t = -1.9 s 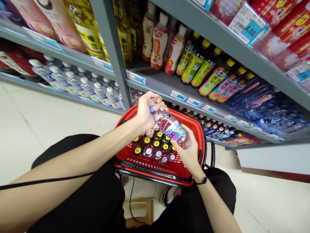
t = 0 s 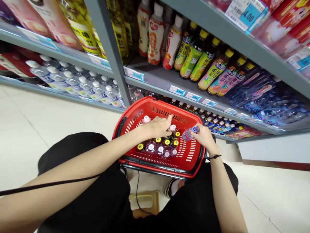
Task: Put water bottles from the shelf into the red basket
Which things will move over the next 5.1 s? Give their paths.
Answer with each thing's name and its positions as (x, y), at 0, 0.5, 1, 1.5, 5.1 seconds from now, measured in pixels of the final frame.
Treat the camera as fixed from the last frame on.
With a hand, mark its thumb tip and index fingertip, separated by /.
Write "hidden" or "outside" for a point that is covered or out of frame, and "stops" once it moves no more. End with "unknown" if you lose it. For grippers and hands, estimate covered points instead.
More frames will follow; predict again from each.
small clear water bottle with blue cap and label: (189, 134) (185, 136) (183, 138) (181, 134) hidden
left hand: (172, 132)/(172, 117) (164, 140)/(165, 130) (161, 140)/(163, 135) (158, 140)/(161, 134) (187, 113)/(186, 121)
right hand: (190, 131)/(193, 131) (186, 135)/(189, 133) (182, 137)/(184, 137) (180, 132)/(182, 131) (194, 123)/(178, 125)

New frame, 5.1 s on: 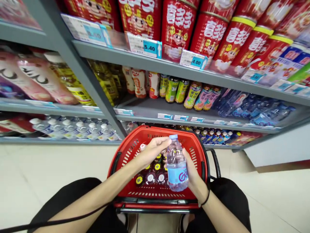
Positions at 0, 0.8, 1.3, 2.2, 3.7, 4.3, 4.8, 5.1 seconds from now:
small clear water bottle with blue cap and label: (176, 164) (172, 151) (176, 153) (173, 141) (170, 152) (172, 154) (172, 152) (172, 151)
left hand: (174, 140)/(177, 145) (170, 146)/(167, 134) (171, 152)/(169, 137) (171, 143)/(171, 124) (177, 157)/(174, 142) (175, 158)/(174, 142) (175, 155)/(174, 137) (175, 149)/(171, 135)
right hand: (182, 148)/(169, 152) (177, 162)/(165, 159) (188, 155)/(166, 165) (176, 158)/(177, 148) (174, 165)/(165, 165) (182, 160)/(165, 169) (181, 156)/(165, 171) (182, 154)/(165, 168)

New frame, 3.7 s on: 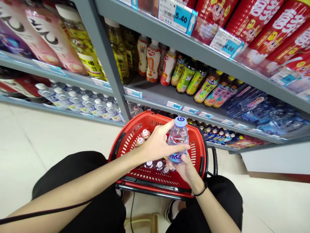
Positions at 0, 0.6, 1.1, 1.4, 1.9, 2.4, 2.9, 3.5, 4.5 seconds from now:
small clear water bottle with blue cap and label: (178, 141) (182, 144) (180, 143) (180, 141) (179, 137) (174, 139) (180, 137) (190, 155) (181, 156)
left hand: (186, 148)/(184, 132) (184, 148)/(185, 132) (184, 145)/(184, 127) (185, 139)/(182, 125) (180, 126)/(179, 122) (179, 130)/(184, 123) (184, 142)/(184, 127) (184, 164)/(184, 147) (159, 158)/(155, 155)
right hand: (181, 155)/(170, 153) (189, 151)/(170, 156) (189, 147)/(169, 159) (189, 145)/(170, 156) (186, 147)/(172, 151) (176, 148)/(188, 136) (175, 154)/(174, 145) (187, 148)/(190, 148) (184, 156)/(186, 152)

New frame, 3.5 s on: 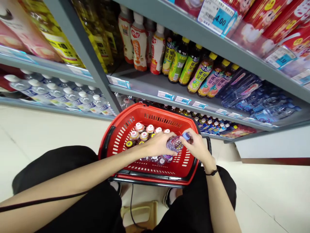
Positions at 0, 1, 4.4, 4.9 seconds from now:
left hand: (176, 154)/(176, 138) (151, 150)/(147, 147) (164, 129)/(159, 132) (171, 144)/(169, 122)
right hand: (179, 138)/(182, 139) (179, 147)/(181, 143) unknown

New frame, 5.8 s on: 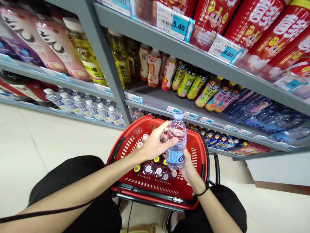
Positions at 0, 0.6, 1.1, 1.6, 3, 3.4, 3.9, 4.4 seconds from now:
small clear water bottle with blue cap and label: (176, 141) (179, 155) (178, 158) (177, 157) (174, 149) (174, 144) (168, 139) (175, 142)
left hand: (176, 141)/(176, 124) (180, 152)/(181, 130) (179, 158)/(183, 130) (180, 158)/(183, 135) (179, 132)/(177, 131) (171, 125)/(169, 133) (170, 122)/(168, 122) (173, 126)/(173, 129)
right hand: (182, 148)/(171, 151) (182, 151)/(166, 171) (179, 152)/(165, 179) (179, 150)/(164, 177) (184, 147)/(162, 166) (188, 146)/(172, 165) (181, 151)/(168, 157) (192, 150)/(169, 161)

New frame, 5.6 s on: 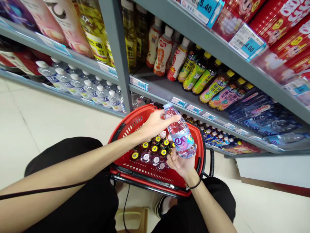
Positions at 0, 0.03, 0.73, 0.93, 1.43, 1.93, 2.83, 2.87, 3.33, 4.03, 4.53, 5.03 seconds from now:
left hand: (180, 118)/(175, 119) (180, 118)/(175, 119) (179, 114)/(169, 123) (178, 115)/(167, 124) stops
right hand: (195, 141)/(176, 159) (195, 141)/(176, 160) (192, 141)/(170, 153) stops

